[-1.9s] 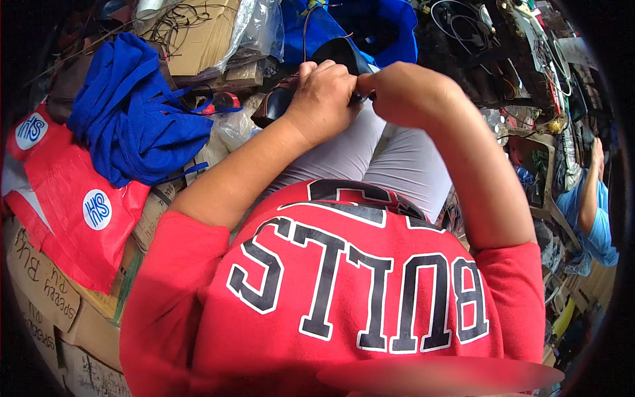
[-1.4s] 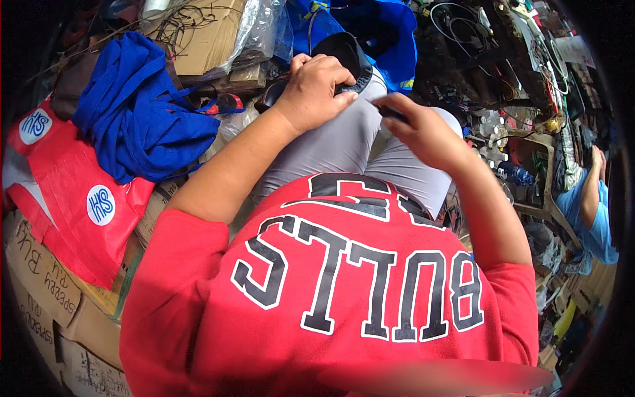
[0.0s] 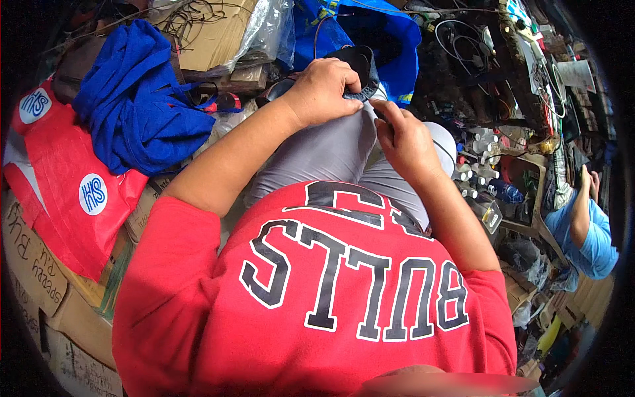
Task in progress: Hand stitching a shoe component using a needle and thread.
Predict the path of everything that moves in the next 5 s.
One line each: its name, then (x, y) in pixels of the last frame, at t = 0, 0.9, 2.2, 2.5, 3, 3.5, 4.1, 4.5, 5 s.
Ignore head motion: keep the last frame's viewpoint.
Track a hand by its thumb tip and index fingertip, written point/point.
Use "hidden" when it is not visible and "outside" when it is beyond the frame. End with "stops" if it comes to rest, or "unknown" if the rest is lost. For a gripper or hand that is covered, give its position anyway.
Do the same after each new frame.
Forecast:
dark-handled awl: (381, 114) (376, 101) (397, 116) (397, 115) (386, 116) (379, 113) (380, 104) (385, 97) (409, 141)
right hand: (381, 124)/(375, 102) (391, 106)/(370, 102) (392, 119)/(385, 99) (394, 118)/(386, 99) (381, 121)/(378, 100) (376, 117)/(373, 97) (385, 109)/(375, 96) (385, 106)/(375, 102) (393, 128)/(384, 115)

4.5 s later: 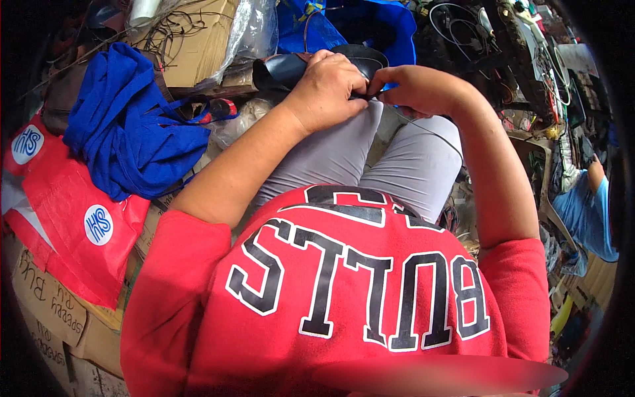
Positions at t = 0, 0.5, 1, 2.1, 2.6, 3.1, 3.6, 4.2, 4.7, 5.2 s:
black leather shoe upper: (357, 60) (352, 59) (356, 59) (357, 57) (358, 57) (352, 56) (343, 55) (329, 57) (354, 65) (378, 57)
dark-handled awl: (383, 93) (412, 139) (398, 109) (387, 108) (379, 106) (379, 92) (388, 112) (420, 137) hidden hidden
left hand: (359, 101)/(359, 90) (355, 95)/(354, 85) (360, 99)/(357, 83) (356, 92)/(353, 78) (357, 89)/(354, 76) (354, 91)/(353, 78) (349, 90)/(348, 79) (330, 85)/(331, 76) (329, 96)/(351, 67) (353, 88)/(372, 71)
right hand: (384, 103)/(373, 99) (394, 127)/(383, 114) (390, 116)/(384, 98) (379, 111)/(376, 94) (375, 108)/(371, 88) (383, 94)/(367, 84) (374, 91)/(364, 90) (418, 119)/(401, 101) (471, 93)/(480, 86) (463, 89)/(475, 83)

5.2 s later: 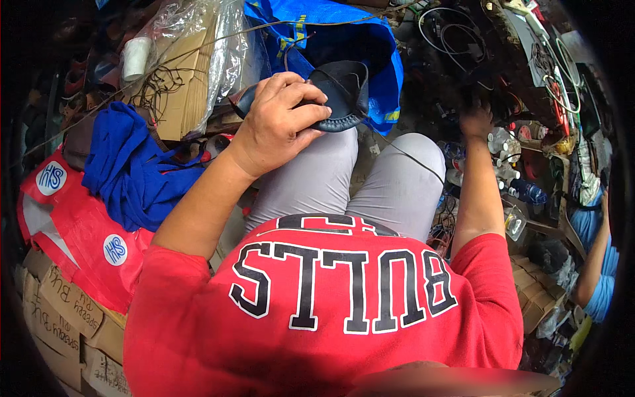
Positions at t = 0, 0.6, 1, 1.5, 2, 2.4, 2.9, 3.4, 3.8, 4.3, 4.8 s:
black leather shoe upper: (333, 93) (420, 165) (429, 199) (426, 197) (426, 195) (419, 202) (399, 202) (401, 203) (394, 199) (384, 193) (391, 187)
needle with black thread: (407, 155) (477, 141) (501, 235) (488, 256) (488, 266) (445, 180) (435, 210) (431, 208) (426, 223) (425, 191) (426, 198)
left hand: (312, 130)/(325, 112) (379, 164)/(405, 160) (408, 198)/(421, 177) (406, 193)/(416, 170) (400, 199)/(410, 183) (393, 210)/(407, 203) (377, 201)/(390, 183) (400, 186)/(403, 177) (271, 113)/(276, 96) (400, 169)/(411, 160) (417, 183)/(426, 177)
right hand: (464, 101)/(476, 93) (520, 157)/(517, 149) (544, 323)/(542, 322) outside (542, 350)/(550, 338) (431, 201)/(449, 180) (425, 190)/(429, 200) (418, 187)/(418, 191) (421, 188)/(428, 195) (439, 194)/(433, 178) (432, 209)/(431, 196)

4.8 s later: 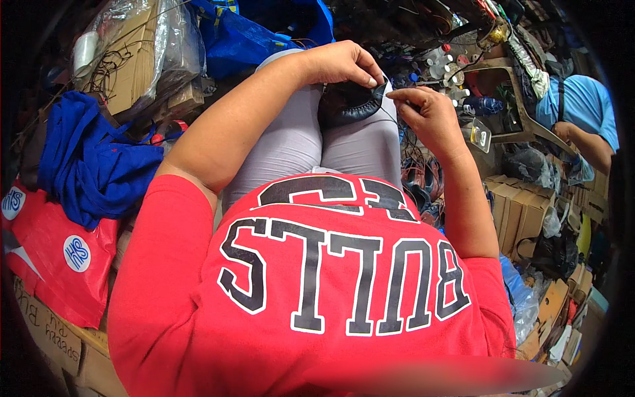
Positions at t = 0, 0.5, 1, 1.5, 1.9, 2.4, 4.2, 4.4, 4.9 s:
needle with black thread: (389, 109) (387, 108) (385, 107) (379, 97) (377, 98) (366, 94) (373, 119) (375, 100) (372, 95)
left hand: (375, 87)/(382, 83) (371, 89)/(384, 86) (376, 94)/(386, 89) (372, 93)/(383, 89) (374, 95)/(386, 90) (323, 92)/(325, 77) outside (298, 81)/(309, 70) (341, 96)/(351, 92)
right hand: (399, 104)/(393, 95) (396, 107)/(391, 98) (400, 105)/(390, 97) (393, 107)/(383, 98) (396, 108)/(385, 99) (388, 104)/(383, 96) (401, 53)/(395, 24) (395, 98)/(393, 89) (396, 107)/(385, 98)

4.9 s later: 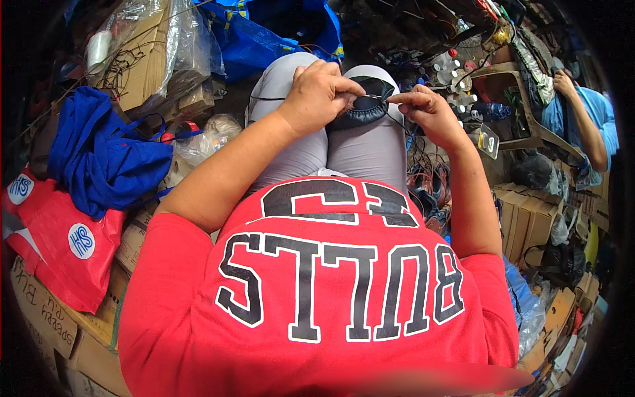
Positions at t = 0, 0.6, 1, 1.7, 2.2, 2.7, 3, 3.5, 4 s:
black leather shoe upper: (363, 103) (364, 103) (363, 106) (370, 105) (360, 102) (372, 105) (368, 102) (337, 95) (356, 98)
needle with black thread: (377, 97) (378, 99) (383, 100) (381, 97) (385, 97) (401, 92) (390, 93) (388, 96) (385, 94)
left hand: (346, 98)/(357, 94) (352, 97)/(362, 96) (362, 97)/(371, 95) (369, 101)/(368, 94) (346, 96)/(347, 95) (366, 97)/(370, 95) (362, 96)/(365, 94) (298, 98)/(305, 97) (347, 97)/(347, 93)
right hand: (401, 110)/(390, 101) (408, 111)/(389, 100) (399, 110)/(386, 99) (389, 104)/(383, 94) (400, 99)/(403, 99) (424, 80)/(425, 79) (405, 96)/(404, 95) (442, 111)/(444, 109) (411, 40)/(398, 37)

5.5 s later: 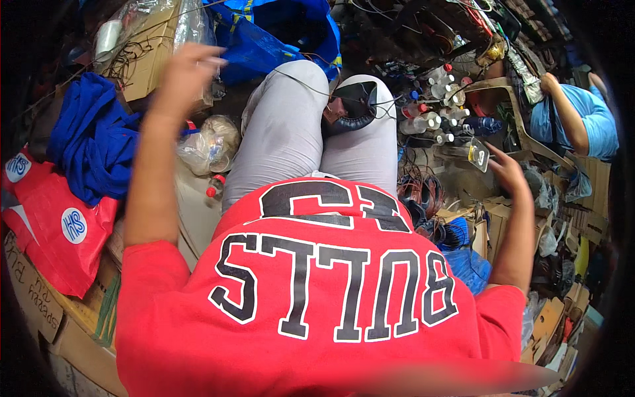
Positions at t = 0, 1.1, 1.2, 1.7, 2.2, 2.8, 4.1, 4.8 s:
needle with black thread: (389, 101) (388, 110) (390, 108) (387, 109) (384, 115) (379, 113) (392, 98) (386, 117)
left hand: (214, 63)/(217, 50) (360, 97)/(367, 74) (368, 101)/(373, 84) (374, 109)/(373, 102) (371, 111)/(382, 106) (367, 111)/(383, 110) (345, 39)/(365, 61) (333, 38)/(318, 63)
right hand: (488, 162)/(488, 146) (405, 104)/(402, 99) (400, 99)/(395, 94) (396, 109)/(393, 105) (396, 124)/(387, 115) (403, 116)/(383, 111) (432, 80)/(413, 78) (439, 97)/(439, 124)

